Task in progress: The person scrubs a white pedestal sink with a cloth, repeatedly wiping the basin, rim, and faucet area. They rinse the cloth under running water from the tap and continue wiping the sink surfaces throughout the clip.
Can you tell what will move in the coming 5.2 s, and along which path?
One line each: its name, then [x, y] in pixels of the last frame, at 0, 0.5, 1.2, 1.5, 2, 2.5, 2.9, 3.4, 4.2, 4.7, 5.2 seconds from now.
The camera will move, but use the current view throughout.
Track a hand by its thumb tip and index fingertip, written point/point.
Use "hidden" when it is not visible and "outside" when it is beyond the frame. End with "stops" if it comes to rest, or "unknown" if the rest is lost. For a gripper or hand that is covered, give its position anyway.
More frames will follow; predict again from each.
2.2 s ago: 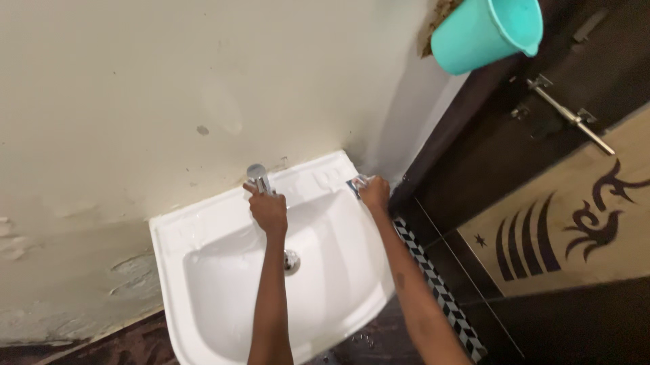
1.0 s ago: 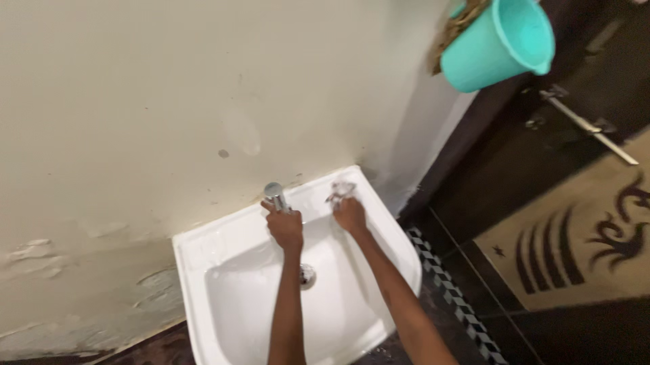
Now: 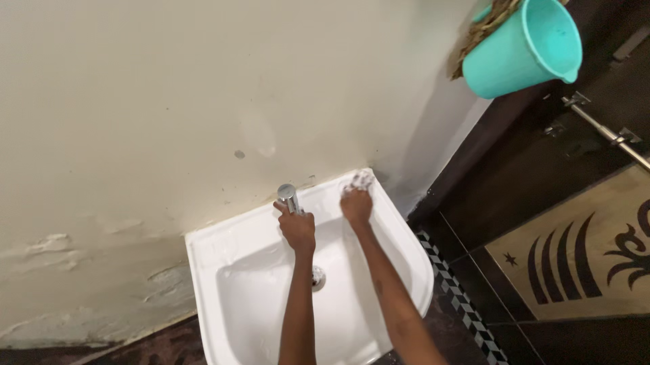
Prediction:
soapy blue scrubbing cloth: [359, 184] [357, 179] [340, 204] [348, 191] [334, 197] [353, 205] [328, 202] [374, 211] [386, 327] [367, 337] [411, 271]
left hand: [304, 213]/[273, 202] [303, 215]/[274, 203] [305, 216]/[272, 205] [301, 212]/[272, 203] [299, 207]/[274, 201] [301, 208]/[272, 204] [299, 209]/[274, 203] [306, 275]/[281, 270] [300, 332]/[286, 319] [299, 335]/[287, 319] [235, 350]/[186, 360]
right hand: [345, 194]/[351, 194] [343, 189]/[351, 193] [339, 212]/[342, 210] [340, 199]/[342, 194] [324, 205]/[327, 202] [341, 214]/[344, 213] [321, 211]/[319, 199] [375, 223]/[363, 213] [374, 335]/[369, 322] [364, 351]/[350, 343] [417, 281]/[404, 275]

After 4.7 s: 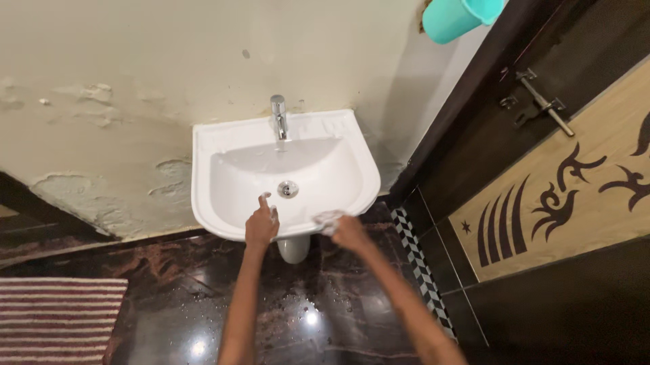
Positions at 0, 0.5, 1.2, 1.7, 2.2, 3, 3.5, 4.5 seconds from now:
soapy blue scrubbing cloth: [327, 220] [374, 185] [252, 224] [235, 191] [338, 210] [258, 170] [311, 146] [319, 145]
left hand: [274, 208]/[267, 195] [223, 216]/[185, 206] [212, 204]/[197, 204] [206, 204]/[195, 202] [225, 204]/[189, 194] [226, 186]/[191, 178] [227, 184]/[192, 175] [225, 180]/[190, 174]
right hand: [323, 231]/[313, 221] [378, 193]/[369, 189] [246, 219]/[243, 219] [229, 201]/[227, 192] [337, 217]/[329, 216] [270, 173]/[251, 170] [319, 153]/[300, 150] [322, 152]/[318, 141]

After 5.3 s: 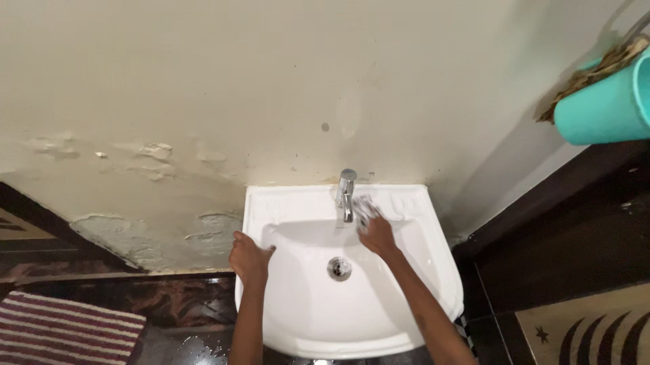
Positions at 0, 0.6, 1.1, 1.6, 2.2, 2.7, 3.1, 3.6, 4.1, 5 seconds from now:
soapy blue scrubbing cloth: [364, 211] [359, 211] [310, 199] [338, 219] [334, 197] [333, 196] [360, 219] [393, 224] [404, 220] [288, 243]
left hand: [275, 247]/[241, 240] [276, 247]/[240, 240] [275, 246]/[238, 237] [276, 243]/[242, 235] [276, 241]/[241, 235] [275, 237]/[238, 229] [274, 238]/[237, 228] [275, 240]/[240, 229] [276, 240]/[240, 229] [277, 242]/[232, 227]
right hand: [361, 227]/[356, 205] [351, 225]/[355, 206] [295, 211]/[301, 205] [342, 229]/[332, 219] [353, 177]/[339, 180] [354, 174]/[335, 183] [354, 225]/[355, 210] [394, 225]/[393, 217] [407, 229]/[396, 215] [302, 255]/[295, 240]

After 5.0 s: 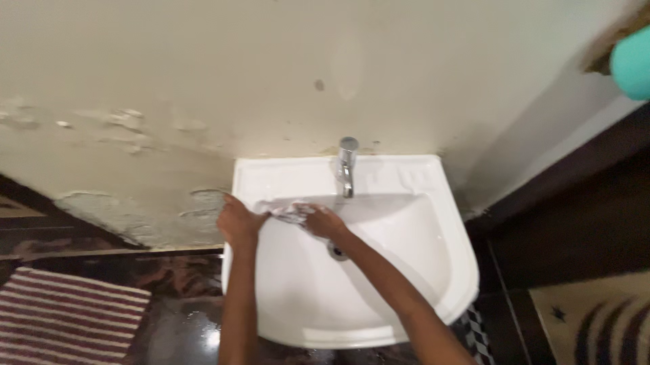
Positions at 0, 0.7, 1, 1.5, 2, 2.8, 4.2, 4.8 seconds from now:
soapy blue scrubbing cloth: [289, 213] [330, 202] [278, 205] [369, 196] [392, 190] [411, 184] [354, 186] [400, 187]
left hand: [275, 213]/[226, 197] [277, 212]/[235, 202] [273, 211]/[234, 198] [271, 247]/[231, 229] [271, 246]/[229, 229] [272, 240]/[229, 226] [273, 231]/[230, 217] [273, 228]/[232, 219]
right hand: [304, 225]/[296, 211] [338, 203]/[312, 205] [281, 217]/[266, 204] [378, 207]/[356, 192] [392, 202]/[405, 180] [408, 194]/[410, 189] [346, 203]/[353, 193] [388, 204]/[395, 192]

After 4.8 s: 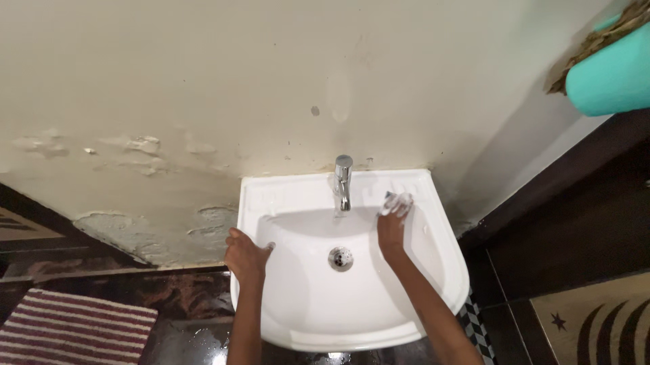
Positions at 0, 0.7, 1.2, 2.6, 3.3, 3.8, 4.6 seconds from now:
soapy blue scrubbing cloth: [395, 205] [300, 211] [305, 209] [321, 211] [346, 238] [313, 240] [363, 240]
right hand: [384, 221]/[391, 209] [302, 224]/[295, 202] [308, 228]/[298, 215] [317, 227]/[314, 220] [361, 246]/[340, 244] [325, 253]/[319, 245] [375, 247]/[351, 246]

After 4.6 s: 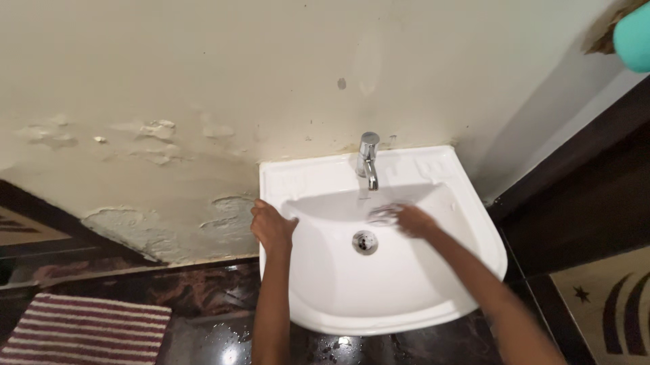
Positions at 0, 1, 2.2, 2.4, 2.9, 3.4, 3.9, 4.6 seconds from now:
soapy blue scrubbing cloth: [383, 215] [416, 201] [316, 295] [394, 296] [431, 205] [425, 270] [395, 255] [416, 279]
left hand: [298, 218]/[262, 208] [299, 225]/[259, 210] [278, 259]/[253, 253] [284, 264]/[256, 260] [308, 290]/[259, 291] [301, 275]/[254, 273] [305, 273]/[258, 269] [301, 269]/[257, 265]
right hand: [396, 220]/[372, 221] [411, 218]/[405, 198] [326, 305]/[314, 299] [403, 307]/[394, 297] [431, 230]/[423, 207] [430, 280]/[423, 277] [394, 275]/[380, 258] [426, 289]/[419, 282]

